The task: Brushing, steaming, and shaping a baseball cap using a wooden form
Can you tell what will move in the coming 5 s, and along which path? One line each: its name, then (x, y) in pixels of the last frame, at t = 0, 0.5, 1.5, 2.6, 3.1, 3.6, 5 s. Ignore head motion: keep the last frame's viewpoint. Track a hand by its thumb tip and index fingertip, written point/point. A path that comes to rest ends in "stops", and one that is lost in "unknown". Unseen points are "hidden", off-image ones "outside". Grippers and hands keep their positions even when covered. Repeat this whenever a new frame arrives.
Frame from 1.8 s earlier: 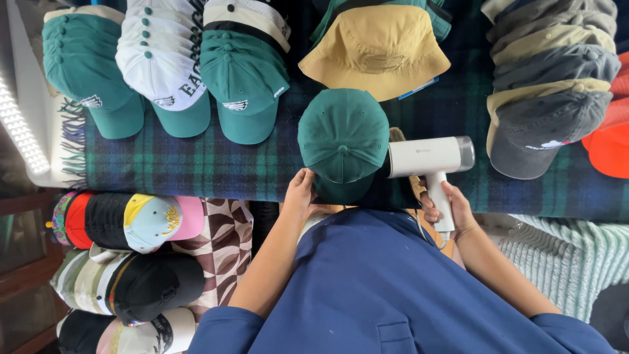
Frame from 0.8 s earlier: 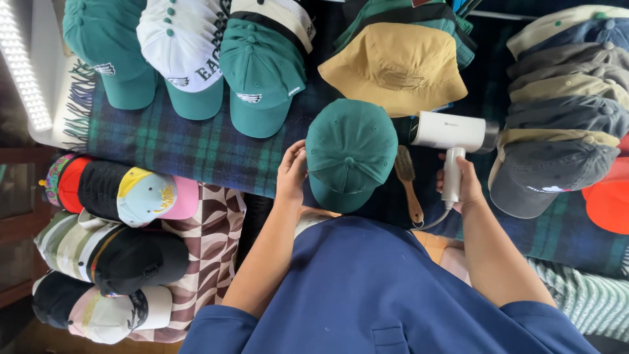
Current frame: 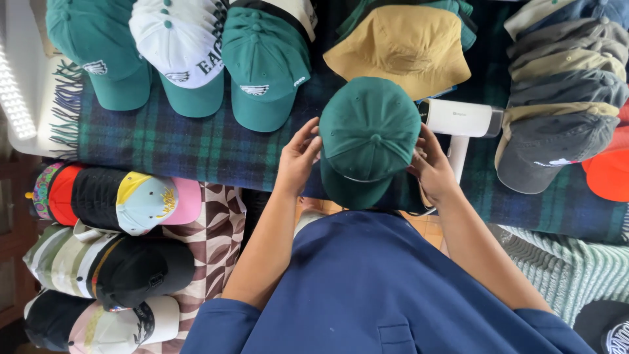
green baseball cap with eagle logo: (369, 141) (370, 153) (371, 143) (371, 161) (365, 166) (363, 167) (365, 161)
left hand: (320, 139)/(316, 122) (317, 143)/(314, 113) (315, 119)/(324, 119) (300, 121)/(317, 123) (316, 148)/(318, 142) (317, 135)/(322, 143) (350, 126)/(319, 120)
right hand: (409, 154)/(419, 124) (432, 148)/(437, 120) (444, 124)/(429, 123) (443, 147)/(411, 131) (414, 156)/(426, 145) (398, 162)/(415, 142) (408, 125)/(413, 120)

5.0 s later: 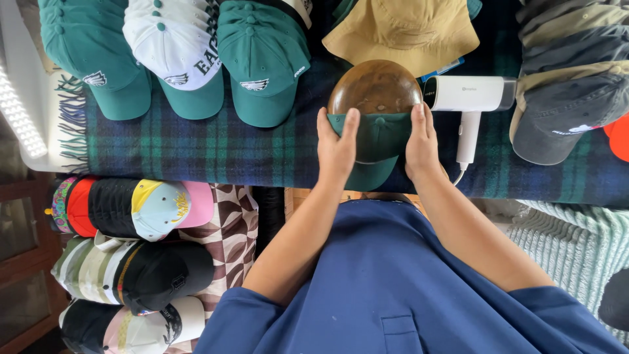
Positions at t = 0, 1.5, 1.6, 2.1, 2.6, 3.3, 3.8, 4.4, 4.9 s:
green baseball cap with eagle logo: (374, 148) (376, 145) (374, 146) (389, 167) (403, 202) (416, 97) (271, 110) (136, 106) (112, 77)
left hand: (356, 112)/(323, 109) (328, 83)/(348, 73) (324, 83)/(347, 73) (327, 132)/(348, 140) (334, 180)/(358, 198) (350, 121)/(342, 92) (273, 171)/(263, 156) (137, 148)/(131, 146) (114, 109)/(109, 116)
right hand: (417, 105)/(421, 99) (421, 72)/(400, 66) (421, 72)/(398, 68) (425, 87)/(411, 89) (429, 154)/(401, 165) (496, 97)/(472, 88) (318, 121)/(305, 95) (168, 125)/(180, 112) (140, 107)/(152, 73)

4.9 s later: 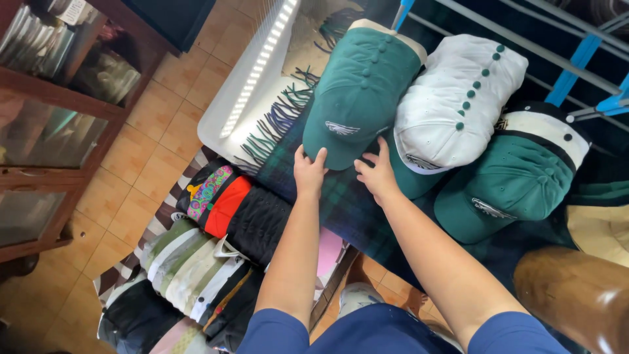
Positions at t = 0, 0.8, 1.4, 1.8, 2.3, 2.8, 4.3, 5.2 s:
green baseball cap with eagle logo: (506, 194) (506, 194) (506, 194) (514, 209) outside outside (575, 304) (573, 310)
left hand: (325, 148)/(305, 144) (343, 191)/(336, 186) (449, 213)/(423, 196) (458, 211)/(454, 216) (562, 336)/(573, 324) outside (505, 288)/(494, 285) (485, 332)/(488, 329)
right hand: (355, 162)/(381, 139) (451, 246)/(452, 231) (485, 237)/(484, 238) (508, 313)/(500, 298) outside outside outside/(591, 352) outside/(547, 350)

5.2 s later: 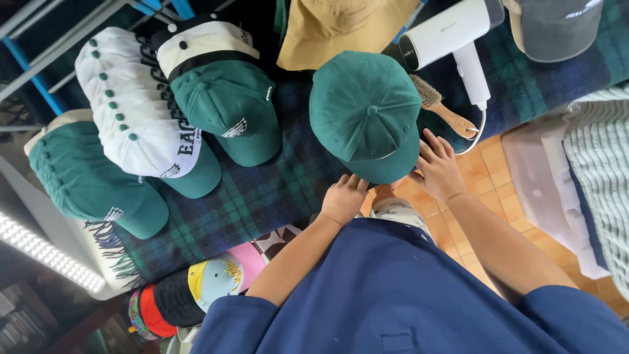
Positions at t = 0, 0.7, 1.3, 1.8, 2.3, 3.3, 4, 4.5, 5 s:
green baseball cap with eagle logo: (367, 116) (367, 116) (367, 116) (367, 116) (367, 116) (365, 129) (371, 129) stops
left hand: (364, 189)/(361, 186) (366, 191)/(364, 189) (351, 186)/(342, 185) (328, 182)/(303, 170) (305, 128)/(311, 136) (309, 133)/(310, 106) (304, 100)/(310, 102) (532, 87)/(523, 59) (534, 114)/(525, 102)
right hand: (402, 172)/(407, 151) (407, 171)/(409, 167) (431, 162)/(430, 155) (428, 143)/(432, 112) (428, 83)/(420, 82) (412, 97)/(393, 75) (417, 69)/(411, 94) (627, 112)/(554, 82) (578, 84)/(537, 78)

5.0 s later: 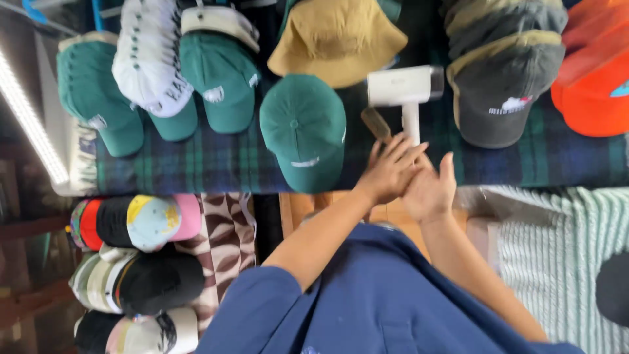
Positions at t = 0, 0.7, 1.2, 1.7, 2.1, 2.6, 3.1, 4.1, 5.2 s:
green baseball cap with eagle logo: (304, 132) (304, 132) (304, 132) (305, 127) (297, 132) (299, 127) (309, 130) (314, 108) (298, 108)
wooden-handled brush: (380, 131) (377, 141) (380, 132) (271, 153) (308, 108) (328, 56) (298, 81) (344, 77) (350, 132)
left hand: (421, 166)/(423, 157) (341, 210)/(350, 202) (279, 176)/(275, 165) (293, 167)/(268, 134) (288, 166)/(264, 131) (288, 165)/(270, 130) (294, 165)/(280, 143) (302, 123)/(280, 92) (301, 125)/(276, 93)
right hand: (450, 152)/(424, 136) (390, 156)/(396, 139) (399, 160)/(394, 143) (299, 159)/(301, 156) (352, 125)/(326, 112) (352, 89)/(340, 68) (337, 70)/(355, 83) (363, 95)/(357, 83) (366, 161)/(367, 138)

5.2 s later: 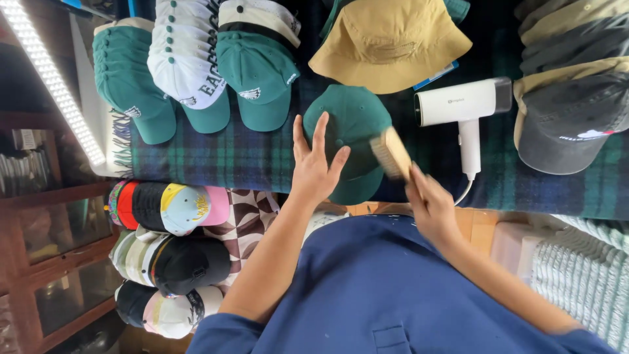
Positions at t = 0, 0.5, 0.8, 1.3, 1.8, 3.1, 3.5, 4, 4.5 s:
green baseball cap with eagle logo: (349, 141) (348, 152) (348, 155) (345, 146) (345, 150) (346, 153) (348, 153) (345, 153) (348, 158)
wooden-handled brush: (397, 159) (370, 125) (342, 125) (417, 177) (368, 105) (398, 159) (357, 196) (355, 241) (400, 152)
left hand: (348, 152)/(324, 117) (352, 163)/(313, 116) (331, 156)/(306, 123) (334, 156)/(305, 118) (315, 147)/(309, 120) (322, 151)/(334, 125) stops
right hand: (410, 189)/(415, 167) (396, 143)/(390, 133) (374, 135)/(368, 130) (434, 194)/(431, 177) (390, 140)/(386, 120) (375, 188)/(394, 177) (344, 225)/(360, 209) (337, 260)/(354, 248) (380, 185)/(399, 171)

